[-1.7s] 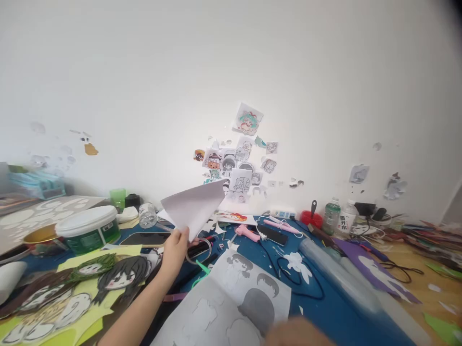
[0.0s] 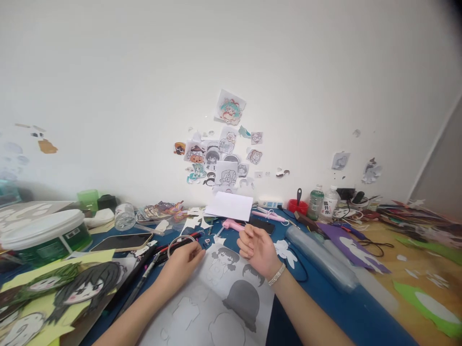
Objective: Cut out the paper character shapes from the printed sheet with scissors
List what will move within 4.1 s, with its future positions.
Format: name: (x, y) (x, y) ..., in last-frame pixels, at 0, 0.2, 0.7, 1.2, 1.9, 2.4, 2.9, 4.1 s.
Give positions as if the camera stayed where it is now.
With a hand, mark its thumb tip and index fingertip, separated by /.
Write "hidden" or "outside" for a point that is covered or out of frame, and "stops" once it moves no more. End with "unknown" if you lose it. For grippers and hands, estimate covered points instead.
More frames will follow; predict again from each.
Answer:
printed character sheet: (215, 303) (215, 303) (215, 303) (214, 306) (209, 268) (191, 240) hidden (181, 221)
green scissors: (190, 273) (190, 273) (190, 273) (190, 273) (190, 273) (190, 273) (190, 273) (249, 216)
left hand: (205, 251)/(196, 260) (203, 251)/(196, 262) (203, 256)/(199, 265) (203, 258)/(198, 267) (183, 231)/(180, 240) (154, 225)/(153, 229) unknown
right hand: (251, 228)/(254, 238) (249, 233)/(255, 241) (251, 230)/(253, 238) (241, 237)/(246, 244) (250, 226)/(252, 231) (252, 227)/(248, 227) (219, 269)/(216, 264) (253, 217)/(246, 218)

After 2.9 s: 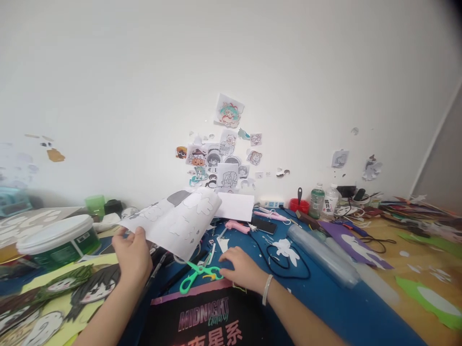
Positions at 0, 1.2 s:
green scissors: (200, 273) (250, 216)
right hand: (223, 268)/(220, 263) (254, 217)/(248, 218)

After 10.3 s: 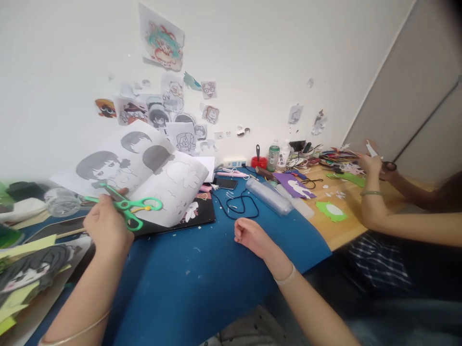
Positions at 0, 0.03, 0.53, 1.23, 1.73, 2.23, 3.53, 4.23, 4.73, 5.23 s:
printed character sheet: (144, 175) (144, 175) (164, 173) (183, 180) (166, 185) (158, 187) (161, 192) (159, 190) (163, 189) (135, 183)
green scissors: (128, 206) (128, 206) (144, 213) (163, 226) (184, 209) (220, 190) (223, 187) (229, 184) (232, 184) (206, 201)
left hand: (105, 196)/(121, 192) (107, 196)/(122, 192) (126, 200)/(139, 193) (153, 202)/(166, 197) (141, 201)/(138, 192) (120, 197)/(112, 190) (138, 198)/(142, 193) (136, 197)/(140, 193) (136, 198)/(143, 193) (103, 198)/(108, 191)
right hand: (238, 222)/(238, 230) (237, 223)/(237, 231) (172, 219)/(170, 213) (155, 242)/(159, 224) (178, 214)/(177, 207) (210, 193)/(216, 186) (215, 189)/(222, 182) (220, 186)/(227, 179) (222, 185)/(230, 180) (197, 206)/(197, 201)

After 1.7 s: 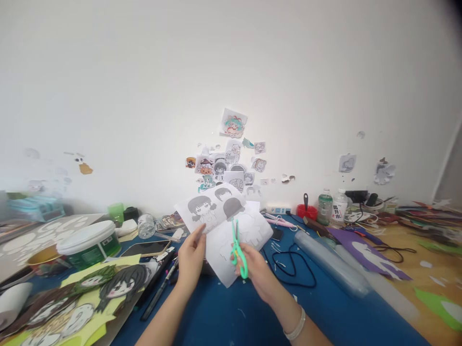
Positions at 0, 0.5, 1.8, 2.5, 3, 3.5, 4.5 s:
printed character sheet: (224, 223) (218, 224) (219, 229) (219, 227) (221, 227) (202, 217) (204, 224)
green scissors: (239, 251) (270, 236) (274, 233) (280, 232) (283, 232) (257, 247) (251, 259)
left hand: (206, 235)/(204, 226) (194, 228)/(188, 221) (204, 231)/(205, 227) (202, 231)/(204, 227) (203, 231)/(206, 227) (182, 227)/(185, 222) (184, 228)/(187, 227)
right hand: (235, 256)/(232, 247) (262, 238)/(266, 231) (266, 235)/(272, 228) (271, 232)/(278, 225) (273, 231)/(280, 226) (250, 250)/(248, 244) (244, 269)/(241, 262)

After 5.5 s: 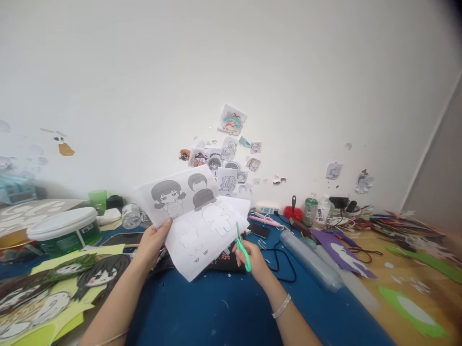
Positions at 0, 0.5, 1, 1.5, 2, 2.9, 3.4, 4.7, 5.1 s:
printed character sheet: (193, 218) (188, 214) (191, 216) (192, 218) (185, 216) (180, 217) (199, 217) (253, 229) (244, 232)
green scissors: (243, 248) (239, 252) (238, 251) (238, 263) (237, 257) (251, 243) (244, 240) hidden hidden
left hand: (173, 220)/(175, 219) (167, 219)/(170, 218) (168, 219)/(171, 217) (169, 220)/(172, 218) (165, 218)/(167, 217) (165, 220)/(165, 221) (188, 223)/(188, 225) (238, 267)/(245, 245) (229, 258)/(235, 235)
right hand: (234, 249)/(233, 253) (231, 257)/(230, 260) (230, 256)/(231, 261) (226, 275)/(225, 256) (228, 267)/(228, 254) (242, 246)/(246, 248) (238, 242)/(244, 235) unknown

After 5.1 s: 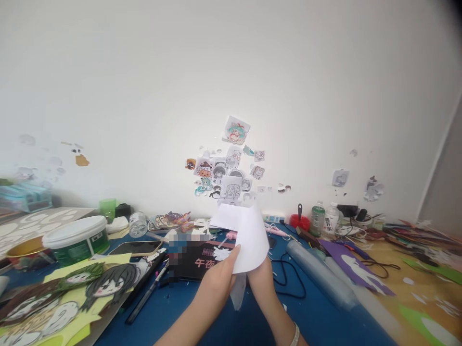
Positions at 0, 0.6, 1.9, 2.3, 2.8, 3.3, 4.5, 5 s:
printed character sheet: (250, 242) (216, 244) (196, 225) (195, 224) (192, 223) (192, 222) (199, 227) (198, 227)
green scissors: hidden (252, 243) (241, 267) (239, 265) (239, 264) (239, 263) (243, 263) (242, 265)
left hand: (235, 269)/(241, 246) (193, 229)/(196, 227) (163, 223)/(166, 221) (162, 224)/(165, 225) (161, 223)/(165, 223) (161, 222)/(165, 221) (172, 224)/(174, 227) (173, 224)/(174, 227)
right hand: (241, 253)/(247, 236) (244, 252)/(245, 239) (239, 282)/(229, 270) (236, 280)/(229, 270) (236, 275)/(230, 268) (235, 275)/(230, 268) (243, 271)/(234, 276) (243, 274)/(233, 273)

